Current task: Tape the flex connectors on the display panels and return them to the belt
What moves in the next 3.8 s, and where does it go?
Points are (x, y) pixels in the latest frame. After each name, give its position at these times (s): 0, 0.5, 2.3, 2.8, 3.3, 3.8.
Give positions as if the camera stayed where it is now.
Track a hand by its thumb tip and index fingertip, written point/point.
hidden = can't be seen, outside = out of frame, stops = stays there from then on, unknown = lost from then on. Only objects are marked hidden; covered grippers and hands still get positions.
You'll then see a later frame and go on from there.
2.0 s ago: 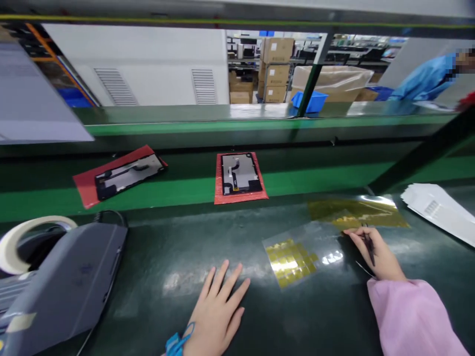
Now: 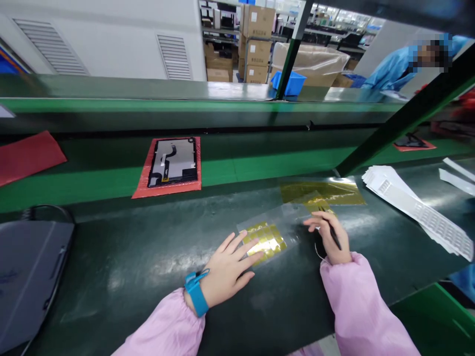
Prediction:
black tweezers: (331, 232) (321, 236) (286, 241) (286, 221) (290, 215) (273, 223)
white tape strip: hidden hidden outside (219, 228) (218, 218) (211, 217)
small yellow tape piece: hidden hidden hidden (264, 209) (266, 207) (248, 220)
left hand: (248, 271)/(264, 252) (246, 271)/(263, 251) outside (215, 247)/(218, 238) (214, 237)/(216, 229) (209, 238)/(213, 227)
right hand: (321, 219)/(313, 216) (310, 230)/(308, 227) (272, 243)/(271, 232) (292, 214)/(271, 208) (287, 207)/(287, 219) (272, 217)/(270, 226)

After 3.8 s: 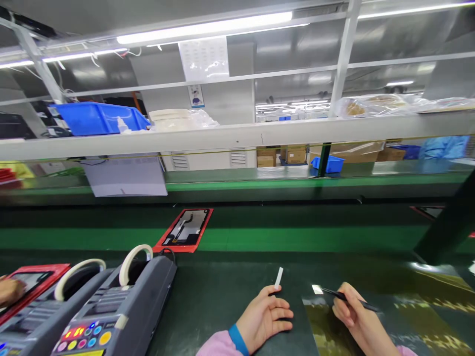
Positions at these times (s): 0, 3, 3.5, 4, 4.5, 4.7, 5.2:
display panel with flex cable: (433, 213) (420, 211) (346, 216) (259, 221) (272, 287) (277, 313) (270, 299)
red bubble wrap sleeve: (434, 217) (424, 214) (349, 219) (250, 221) (277, 299) (288, 333) (277, 313)
black tweezers: (347, 299) hidden hidden (288, 238) (360, 293) (340, 320) (318, 348)
white tape strip: (279, 277) hidden (270, 242) (243, 254) (226, 258) (221, 260) outside
small yellow tape piece: (317, 289) hidden hidden (309, 217) (310, 289) (311, 327) (280, 351)
right hand: (344, 288)/(344, 304) (400, 217)/(404, 216) (337, 226)/(330, 220) (273, 242)/(280, 244) (376, 274)/(353, 298) (339, 300)/(331, 319) (304, 340)/outside

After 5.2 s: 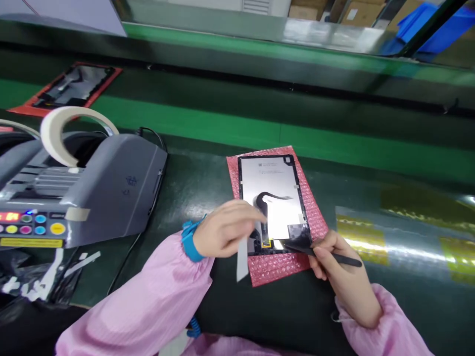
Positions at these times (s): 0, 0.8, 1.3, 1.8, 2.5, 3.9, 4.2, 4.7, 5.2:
black tweezers: (328, 254) (311, 257) (311, 258) (311, 257) (312, 259) (285, 199) (276, 191) stops
white tape strip: (242, 259) (256, 243) (257, 240) (259, 238) (249, 267) (257, 213) (256, 210) stops
small yellow tape piece: (278, 243) (269, 244) (269, 244) (271, 243) hidden (266, 244) stops
left hand: (251, 230)/(275, 222) (252, 239)/(278, 224) (253, 237)/(281, 221) (252, 236)/(274, 208) (252, 243)/(280, 221) (244, 227)/(263, 220) (243, 230)/(264, 220) (247, 227)/(263, 221) (239, 225)/(257, 212)
right hand: (313, 247)/(321, 261) (299, 250)/(306, 260) (297, 252)/(304, 260) (296, 251)/(303, 259) (293, 254)/(301, 260) (257, 207)/(282, 209) (252, 199)/(273, 199) stops

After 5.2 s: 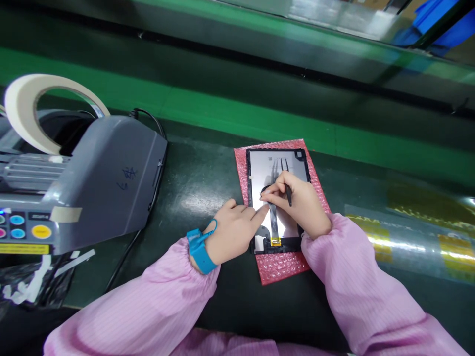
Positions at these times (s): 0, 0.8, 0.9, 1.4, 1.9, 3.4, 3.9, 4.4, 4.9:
display panel with flex cable: (280, 200) (283, 203) (283, 204) (303, 133) (346, 58) stops
red bubble wrap sleeve: (281, 212) (284, 218) (284, 218) (298, 152) (348, 83) stops
black tweezers: (287, 188) (322, 172) (321, 179) (346, 120) (421, 177) (434, 248) (435, 249) (434, 249) (390, 220)
small yellow tape piece: (275, 241) (275, 239) (274, 237) (284, 167) hidden hidden hidden hidden hidden
left hand: (247, 221)/(265, 208) (244, 221)/(264, 207) (244, 222)/(264, 206) (240, 220)/(264, 199) (240, 217)/(263, 206) (347, 262)/(365, 247) (346, 260)/(362, 247) (344, 259)/(362, 246) (327, 250)/(337, 238)
right hand: (263, 194)/(283, 195) (299, 168)/(320, 168) (303, 177)/(323, 176) (329, 115)/(346, 121) (423, 161)/(392, 163) (415, 229)/(404, 236) (420, 233)/(406, 240) (414, 232)/(404, 239) (382, 210)/(366, 213)

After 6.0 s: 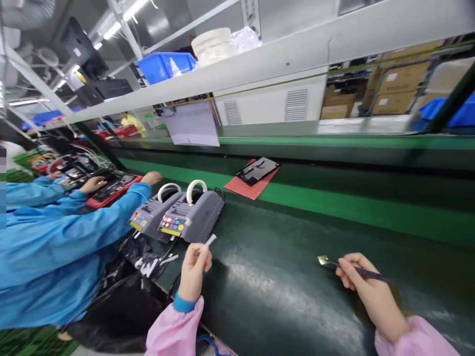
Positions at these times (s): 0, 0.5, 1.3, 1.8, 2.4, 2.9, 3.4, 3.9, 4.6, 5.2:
display panel with flex cable: outside outside outside (303, 192) (299, 235) (304, 236) stops
red bubble wrap sleeve: outside outside outside (308, 200) (305, 240) (300, 235) stops
black tweezers: (356, 270) (445, 237) (434, 202) (368, 199) (367, 268) (341, 269) (335, 276) (334, 277) (337, 280) (327, 248)
white tape strip: (210, 240) (312, 253) (318, 191) (270, 184) (268, 200) (277, 213) (288, 228) (302, 249) (310, 273) (297, 239)
small yellow tape piece: (323, 260) hidden hidden hidden (333, 250) (309, 261) (302, 265) stops
left hand: (210, 247)/(209, 252) (298, 256)/(306, 257) (341, 220)/(321, 191) (304, 193)/(275, 185) (281, 221)/(271, 199) (284, 263)/(302, 254) (284, 260)/(302, 245) (284, 257)/(300, 238) (283, 264)/(307, 263) (282, 257)/(303, 253)
right hand: (338, 259)/(341, 268) (431, 233)/(424, 230) (440, 197)/(429, 194) (342, 187)/(355, 196) (356, 249)/(360, 266) (322, 258)/(337, 275) (321, 268)/(331, 280) (319, 272)/(327, 278) (318, 275)/(327, 281) (303, 249)/(322, 248)

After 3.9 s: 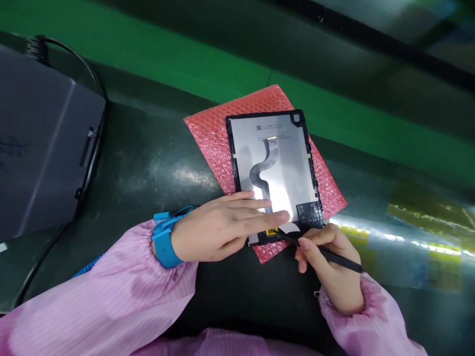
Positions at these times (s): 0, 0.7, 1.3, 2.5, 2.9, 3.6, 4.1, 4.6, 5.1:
display panel with flex cable: (274, 175) (274, 175) (274, 175) (274, 175) (274, 175) (270, 179) (356, 93) (354, 61) (354, 61)
red bubble wrap sleeve: (265, 170) (265, 170) (265, 170) (265, 170) (265, 170) (259, 176) (347, 97) (358, 72) (358, 72)
black tweezers: (323, 252) (325, 256) (368, 255) (277, 162) (278, 159) (319, 157) (358, 139) (416, 269) (439, 287)
white tape strip: (289, 226) (295, 260) (283, 211) (248, 190) (250, 188) hidden hidden hidden hidden
left hand: (247, 228)/(295, 216) (245, 236)/(292, 246) (246, 236)/(292, 238) (255, 219)/(265, 211) (255, 218)/(263, 208) (255, 227)/(261, 190) (243, 203)/(257, 177) (252, 212)/(274, 197) (320, 265)/(340, 256)
right hand: (298, 241)/(312, 253) (294, 243)/(309, 254) (303, 245)/(343, 244) (241, 176)/(271, 168) (242, 177)/(274, 162) (293, 165)/(326, 154) (342, 119)/(361, 132) (420, 256)/(378, 227) (414, 260)/(407, 267)

